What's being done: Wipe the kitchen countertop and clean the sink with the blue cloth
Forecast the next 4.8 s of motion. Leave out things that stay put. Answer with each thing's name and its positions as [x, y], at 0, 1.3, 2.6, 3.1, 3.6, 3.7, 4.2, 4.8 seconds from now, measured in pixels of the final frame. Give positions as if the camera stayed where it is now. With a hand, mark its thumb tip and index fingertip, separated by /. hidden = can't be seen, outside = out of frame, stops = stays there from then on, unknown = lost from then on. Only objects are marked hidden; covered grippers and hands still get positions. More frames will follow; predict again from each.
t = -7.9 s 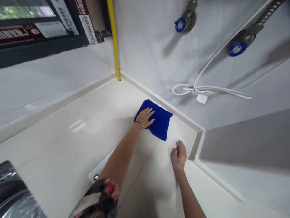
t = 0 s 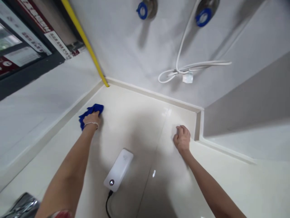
blue cloth: [91, 116] [186, 165] [186, 170] [176, 158] [167, 144] [165, 144] [173, 120] [173, 121]
left hand: [102, 113]/[103, 113] [179, 160]/[176, 158] [160, 159]/[159, 152] [187, 160]/[184, 147] [170, 143]/[166, 132] [169, 146]/[165, 135] [177, 122]/[175, 114] [177, 123]/[175, 114]
right hand: [177, 135]/[176, 127] [199, 166]/[193, 160] [221, 217]/[207, 200] unknown

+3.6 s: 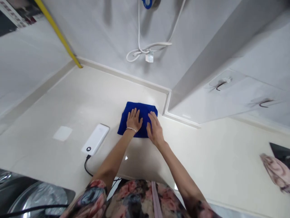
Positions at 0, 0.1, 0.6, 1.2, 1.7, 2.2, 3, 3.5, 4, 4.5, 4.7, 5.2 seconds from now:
blue cloth: [138, 119] [137, 120] [147, 102] [147, 102] [145, 140] [137, 107] [142, 107] [160, 128] [186, 134] [208, 159] [200, 152] [157, 127]
left hand: [142, 119]/[139, 111] [140, 122]/[138, 114] [150, 103]/[149, 96] [150, 103]/[149, 97] [149, 143]/[150, 132] [140, 107]/[139, 100] [146, 108]/[145, 101] [165, 129]/[163, 120] [190, 136]/[189, 127] [213, 166]/[215, 157] [202, 157]/[205, 150] [159, 128]/[159, 119]
right hand: [145, 125]/[146, 117] [146, 125]/[146, 116] [152, 106]/[157, 100] [152, 107]/[156, 100] [152, 147]/[153, 136] [143, 110]/[144, 101] [146, 115]/[150, 107] [167, 134]/[171, 125] [195, 141]/[198, 133] [214, 172]/[221, 167] [204, 160]/[215, 153] [160, 131]/[166, 120]

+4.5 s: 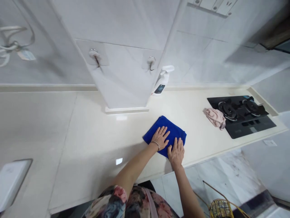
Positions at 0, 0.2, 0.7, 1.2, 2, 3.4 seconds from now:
blue cloth: [165, 136] [157, 134] [104, 131] [104, 157] [158, 153] [105, 172]
left hand: [169, 141]/[170, 132] [159, 138]/[160, 130] [106, 132]/[105, 123] [108, 158]/[105, 148] [159, 159]/[160, 148] [111, 177]/[106, 163]
right hand: [172, 145]/[176, 137] [162, 139]/[168, 128] [110, 134]/[113, 120] [112, 165]/[110, 150] [162, 158]/[167, 146] [115, 179]/[114, 162]

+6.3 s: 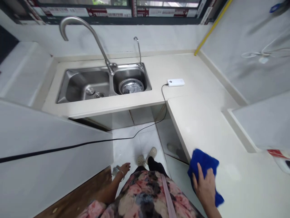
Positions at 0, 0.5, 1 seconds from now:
blue cloth: [204, 176] [192, 146] [182, 118]
right hand: [193, 172]/[198, 162] [184, 148]/[190, 140] [176, 122]/[179, 113]

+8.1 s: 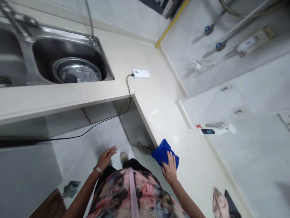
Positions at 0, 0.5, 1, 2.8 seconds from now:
blue cloth: [165, 156] [167, 155] [167, 133] [194, 190]
left hand: [114, 150]/[116, 148] [150, 118]/[153, 117] [157, 108]/[157, 109] [169, 105]/[168, 98]
right hand: [162, 165]/[161, 161] [161, 162]/[159, 157] [168, 132]/[165, 132] [190, 187]/[195, 188]

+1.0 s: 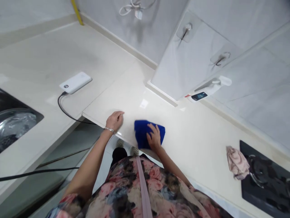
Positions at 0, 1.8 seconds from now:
blue cloth: [149, 134] [202, 168]
left hand: [122, 116]/[125, 113] [137, 99]/[133, 89]
right hand: [148, 133]/[146, 134] [198, 168]/[203, 164]

